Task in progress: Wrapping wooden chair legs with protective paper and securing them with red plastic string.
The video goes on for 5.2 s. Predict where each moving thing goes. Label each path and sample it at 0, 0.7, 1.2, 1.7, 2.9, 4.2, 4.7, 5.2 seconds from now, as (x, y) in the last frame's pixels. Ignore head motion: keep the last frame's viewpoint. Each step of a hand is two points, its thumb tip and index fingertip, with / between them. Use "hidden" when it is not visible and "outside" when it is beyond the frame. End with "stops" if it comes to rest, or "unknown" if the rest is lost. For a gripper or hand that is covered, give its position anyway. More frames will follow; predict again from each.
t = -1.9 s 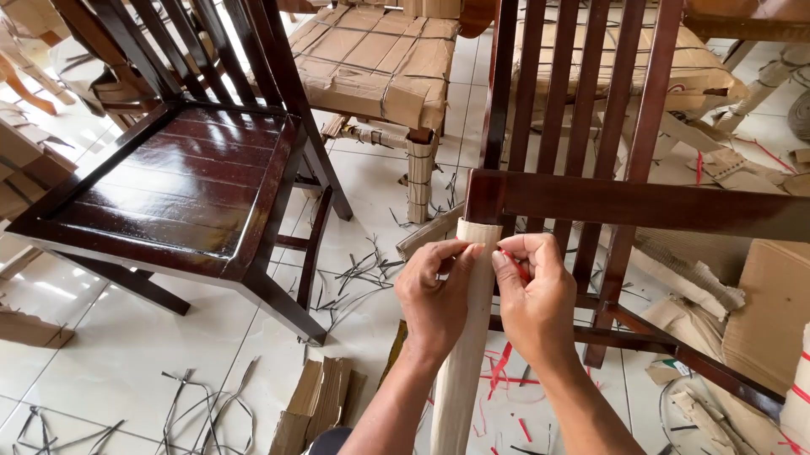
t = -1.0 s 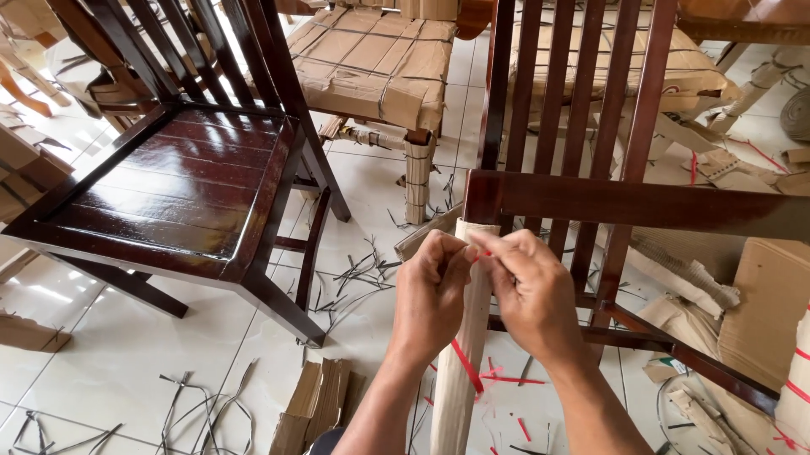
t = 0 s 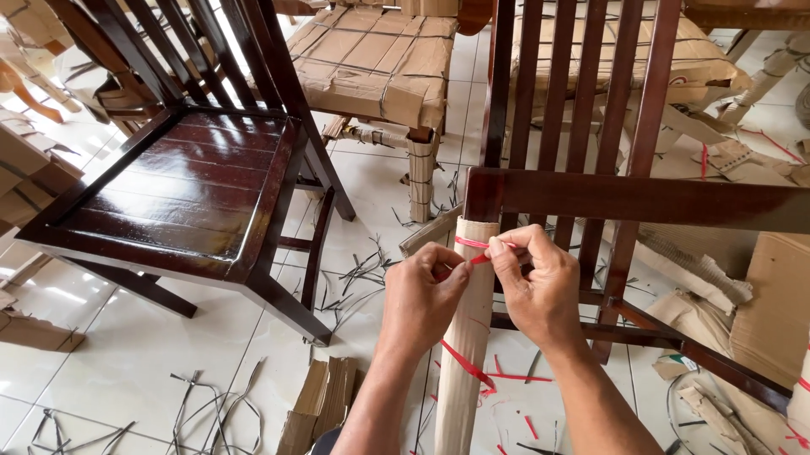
red plastic string: (473, 260) (477, 256) (475, 259) (470, 251) (462, 252) (438, 260) (442, 256) (444, 255)
left hand: (466, 274)/(463, 273) (479, 247)/(482, 254) (474, 252)/(471, 248) (478, 255)/(444, 248) (462, 252)/(455, 260) (444, 257)/(451, 254) (452, 251)/(454, 247) (445, 255)/(442, 238)
right hand: (498, 240)/(493, 250) (490, 260)/(485, 247) (489, 257)/(492, 261) (488, 252)/(489, 236) (495, 242)/(486, 267) (476, 269)/(470, 261) (473, 269)/(465, 261) (480, 258)/(470, 251)

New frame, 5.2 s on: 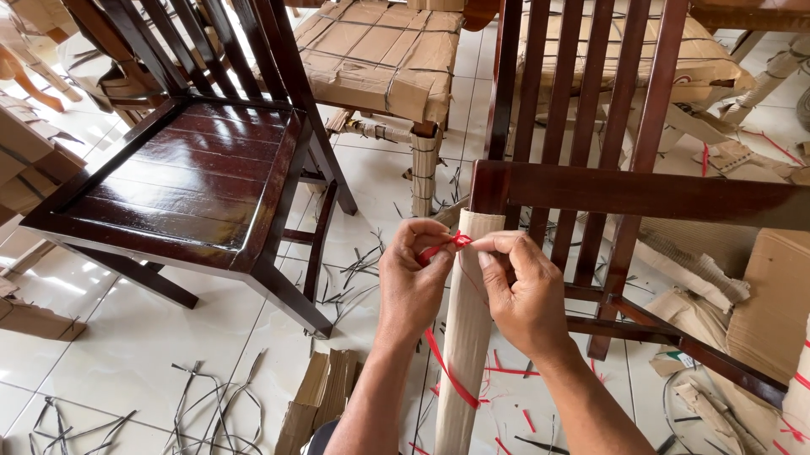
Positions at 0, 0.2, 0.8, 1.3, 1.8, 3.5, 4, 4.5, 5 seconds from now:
red plastic string: (449, 246) (449, 247) (454, 250) (458, 240) (464, 241) (427, 381) (428, 380) (433, 392) (434, 386)
left hand: (450, 246)/(447, 229) (449, 253)/(440, 226) (458, 259)/(453, 232) (434, 239)/(435, 230) (457, 239)/(453, 247) (446, 288)/(445, 287) (447, 286)/(448, 285) (439, 282)/(451, 298) (432, 275)/(439, 289)
right hand: (485, 250)/(475, 243) (479, 248)/(471, 241) (475, 244)/(483, 250) (504, 233)/(511, 243) (483, 239)/(496, 249) unknown

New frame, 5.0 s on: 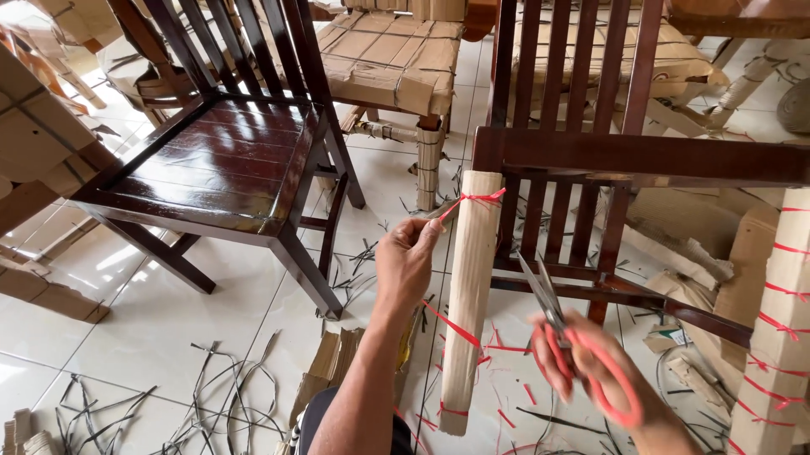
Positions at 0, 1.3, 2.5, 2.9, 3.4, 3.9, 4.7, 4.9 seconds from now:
red plastic string: (440, 316) (429, 383) (573, 277) (504, 320) (515, 314) (464, 237) (474, 251) (481, 344)
red-handled scissors: (570, 339) outside outside stops
left hand: (438, 221)/(444, 235) (419, 398)/(420, 389) (462, 277)/(450, 263) (465, 249)/(474, 261) (472, 235)/(477, 242) (475, 238)/(477, 261) (472, 240)/(480, 247) (483, 259)/(487, 259)
right hand: (574, 347)/(529, 327) outside/(505, 452) (549, 278)/(541, 283) (510, 241)/(491, 248) (493, 248)/(487, 258) (488, 247)/(483, 260) (461, 305)/(463, 310) (483, 262)/(493, 241)

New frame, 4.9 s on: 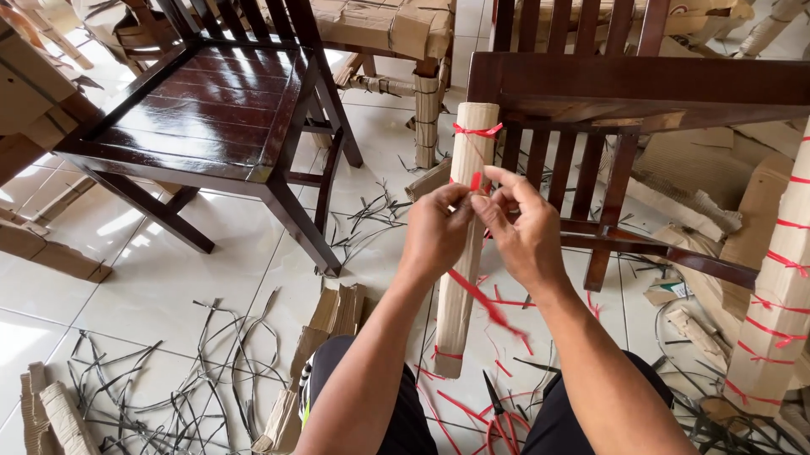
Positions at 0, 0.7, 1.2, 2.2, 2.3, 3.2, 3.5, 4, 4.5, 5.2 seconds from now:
red plastic string: (471, 284) (454, 271) (454, 275) (467, 265) (469, 256) (473, 260) (470, 257) (462, 269) (456, 281) (485, 280)
left hand: (475, 199)/(480, 200) (458, 209)/(462, 218) (472, 191)/(471, 196) (457, 194)/(458, 189) (449, 190)/(455, 188) (447, 185)/(451, 187) (450, 179)/(451, 187) (448, 193)/(452, 193) (462, 202)/(465, 200) (485, 207)/(493, 202)
right hand: (473, 197)/(485, 177) (485, 207)/(484, 216) (491, 194)/(475, 191) (511, 170)/(504, 185) (512, 171)/(504, 183) (496, 198)/(494, 205) (504, 179)/(493, 194) (520, 181)/(510, 187) (510, 184)/(523, 146) (513, 171)/(498, 182)

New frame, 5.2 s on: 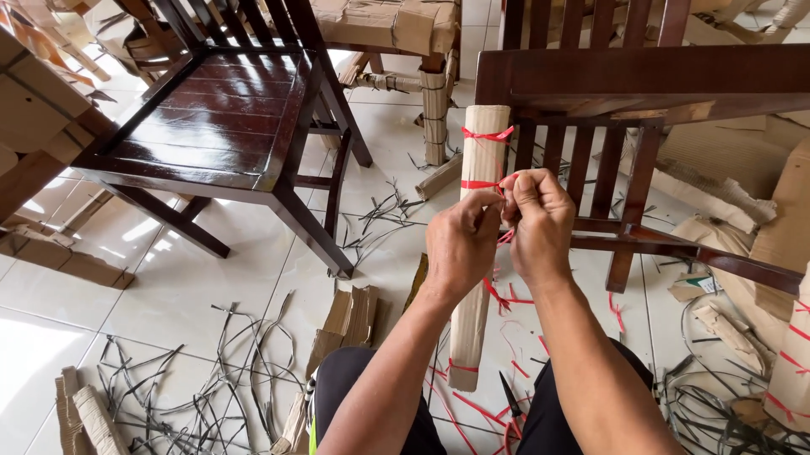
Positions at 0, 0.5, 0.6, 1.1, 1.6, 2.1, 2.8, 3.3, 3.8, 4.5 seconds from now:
red plastic string: (494, 284) (481, 284) (481, 286) (487, 275) (494, 274) (484, 286) (487, 273) (487, 286) (474, 284) (490, 285)
red-handled scissors: (514, 412) (514, 412) (514, 412) (514, 412) (514, 412) (514, 412) (514, 412) (514, 412) (513, 413) (594, 339)
left hand: (493, 209)/(502, 204) (494, 205)/(498, 197) (499, 202)/(499, 197) (483, 203)/(486, 196) (477, 198)/(473, 178) (488, 207)/(484, 180) (482, 196)/(477, 203) (488, 203)/(473, 215) (505, 254)/(494, 260) (488, 204)/(484, 219)
right hand: (522, 170)/(506, 182) (506, 205)/(496, 193) (503, 209)/(492, 196) (504, 212)/(491, 195) (504, 205)/(490, 190) (495, 190)/(495, 187) (515, 179)/(513, 186) (522, 322)/(524, 331) (522, 427)/(527, 416) (588, 369)/(572, 332)

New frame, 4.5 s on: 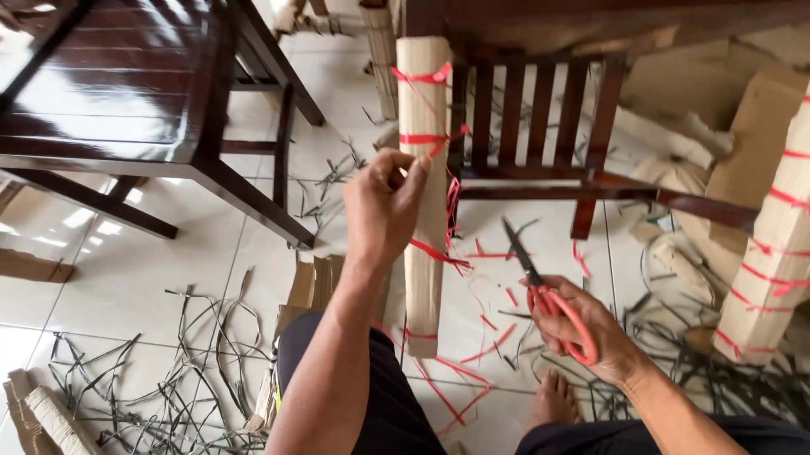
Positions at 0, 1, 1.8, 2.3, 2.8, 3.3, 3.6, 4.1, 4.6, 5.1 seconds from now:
red plastic string: (433, 252) (425, 275) (277, 336) (333, 298) (394, 349) (431, 345) (425, 353) (401, 405) (396, 349) (398, 329)
red-handled scissors: (544, 297) (472, 231) (488, 382) (489, 403) (489, 403) (489, 403) (489, 403) (489, 403) (484, 388) (489, 384)
left hand: (424, 162)/(422, 179) (416, 178)/(419, 182) (246, 234)/(257, 245) (334, 236)/(344, 245) (346, 236)/(355, 243) (398, 260)/(403, 267) (400, 268)/(405, 280) (399, 277)/(401, 291) (382, 259)/(385, 260) (371, 256)/(386, 253)
right hand: (541, 325)/(527, 289) (478, 222)/(461, 207) (497, 387)/(494, 375) (497, 302)/(498, 308) (415, 394)/(406, 408) (461, 373)/(459, 389) (450, 376)/(464, 402) (397, 451)/(408, 449) (490, 385)/(499, 367) (486, 386)/(481, 384)

